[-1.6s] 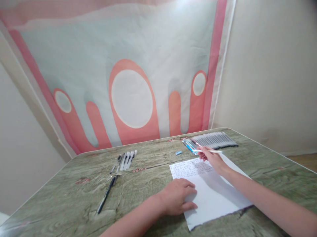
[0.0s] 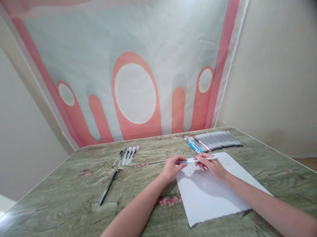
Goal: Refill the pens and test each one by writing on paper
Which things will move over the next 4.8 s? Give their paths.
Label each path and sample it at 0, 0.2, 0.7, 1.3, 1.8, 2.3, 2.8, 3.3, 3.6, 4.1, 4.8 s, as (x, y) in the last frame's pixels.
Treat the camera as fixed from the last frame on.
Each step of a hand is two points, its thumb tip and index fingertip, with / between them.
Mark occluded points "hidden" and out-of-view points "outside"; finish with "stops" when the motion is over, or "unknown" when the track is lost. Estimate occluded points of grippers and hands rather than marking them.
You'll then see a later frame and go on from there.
white pen: (200, 159) (200, 159) (199, 160) (191, 158) (193, 155) (189, 146) (187, 145) (188, 150) stops
light blue pen cap: (184, 161) (185, 162) (185, 162) (176, 158) (181, 151) (185, 141) (183, 141) (181, 143) stops
sheet of paper with writing: (216, 188) (216, 188) (216, 188) (216, 188) (207, 182) (214, 186) stops
black pen barrel: (106, 191) (106, 191) (106, 191) (106, 191) (106, 191) (106, 191) (106, 191) (106, 191) (106, 191) (123, 183) (143, 172)
left hand: (187, 165)/(186, 162) (188, 165)/(187, 162) (190, 166)/(188, 163) (179, 160)/(180, 158) (217, 207)/(214, 184) (223, 226)/(225, 198) (221, 224)/(225, 200) unknown
right hand: (199, 158)/(196, 161) (199, 158)/(196, 161) (199, 158)/(196, 162) (202, 159)/(200, 160) (203, 158)/(203, 160) (196, 149)/(198, 150) (192, 150)/(193, 148) (162, 161)/(164, 162) (163, 163)/(165, 164) stops

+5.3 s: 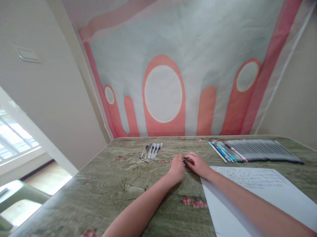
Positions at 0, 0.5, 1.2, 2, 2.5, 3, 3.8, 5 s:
black pen barrel: (183, 162) (176, 170) (179, 171) (177, 172) (180, 163) (181, 161) (184, 161) (192, 164)
black pen cap: hidden (179, 162) hidden hidden (189, 161) (189, 161) (189, 161) hidden
black ink refill: hidden hidden hidden (186, 158) (194, 151) (194, 151) (194, 153) hidden
left hand: (183, 164)/(182, 155) (175, 163)/(180, 158) (176, 166)/(175, 167) (183, 162)/(181, 163) (178, 167)/(179, 165) (179, 166)/(181, 165) (181, 165)/(183, 163) (178, 161)/(177, 161)
right hand: (187, 162)/(185, 160) (186, 164)/(184, 163) (188, 163)/(186, 163) (190, 153)/(189, 158) (200, 148)/(197, 151) (202, 147)/(200, 151) (199, 148)/(198, 153) (188, 157)/(190, 161)

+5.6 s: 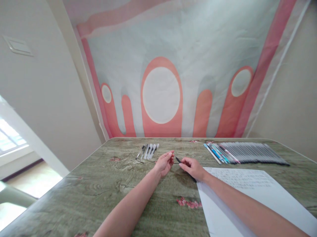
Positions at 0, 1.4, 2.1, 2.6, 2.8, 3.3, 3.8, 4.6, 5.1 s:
black pen barrel: (186, 169) (185, 165) (185, 165) (184, 163) (184, 163) (184, 163) (185, 163) (204, 139) (269, 169)
left hand: (172, 154)/(173, 152) (175, 155)/(177, 156) (176, 156)/(177, 156) (176, 156)/(177, 155) (176, 156)/(177, 155) (176, 156)/(177, 155) (175, 156)/(176, 155) (210, 210)/(208, 180) (208, 207)/(205, 178)
right hand: (181, 165)/(184, 168) (181, 164)/(181, 164) (182, 161)/(182, 165) (181, 163)/(182, 163) (181, 163)/(183, 164) (182, 161)/(183, 166) (182, 162)/(182, 165) (206, 140)/(206, 133) (249, 165)/(249, 169)

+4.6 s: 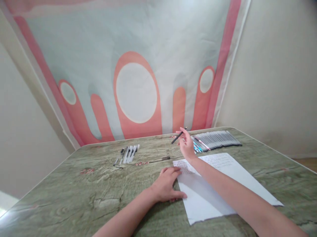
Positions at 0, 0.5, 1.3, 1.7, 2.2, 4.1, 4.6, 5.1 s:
black pen barrel: (179, 136) (228, 153) (238, 159) (237, 160) (238, 160) hidden hidden hidden
black pen cap: (166, 158) (166, 158) (166, 158) (166, 158) (166, 158) (162, 164) (161, 160) (161, 160)
left hand: (187, 202)/(185, 174) (186, 199)/(183, 172) (186, 198)/(183, 171) (186, 198)/(183, 171) (186, 198)/(183, 172) (162, 167)/(163, 165) (162, 164)/(164, 162) (161, 161)/(165, 156)
right hand: (181, 136)/(181, 129) (216, 153)/(216, 156) (226, 163)/(227, 165) stops

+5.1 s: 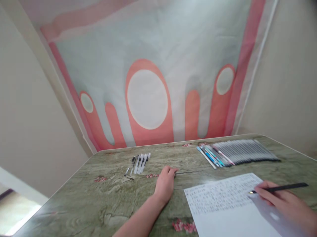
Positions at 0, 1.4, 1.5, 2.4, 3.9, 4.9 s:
black pen barrel: hidden hidden hidden outside (194, 171) (196, 174)
black pen cap: (175, 174) (176, 182) (176, 181) (178, 180) (196, 152) (196, 152)
left hand: (174, 175)/(179, 170) (171, 173)/(171, 171) (172, 173)/(171, 170) (182, 179)/(177, 170) (177, 178)/(174, 171) (145, 167)/(146, 165)

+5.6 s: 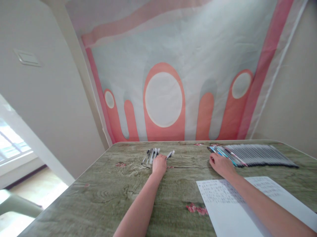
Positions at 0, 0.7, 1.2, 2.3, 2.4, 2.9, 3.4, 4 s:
sheet of paper with writing: (253, 207) (253, 207) (254, 211) (250, 211) (246, 210) (242, 209) stops
translucent pen barrel: (171, 157) (181, 160) (187, 163) (179, 164) (179, 162) (169, 155) (167, 154) (169, 156)
translucent pen cap: hidden (186, 158) hidden hidden (197, 163) stops
right hand: (212, 158)/(212, 159) (207, 161)/(206, 161) (195, 169)/(189, 160) (186, 172)/(186, 173) (184, 175)/(185, 177) (183, 181)/(181, 180) (189, 182)/(182, 180) (189, 180)/(183, 177)

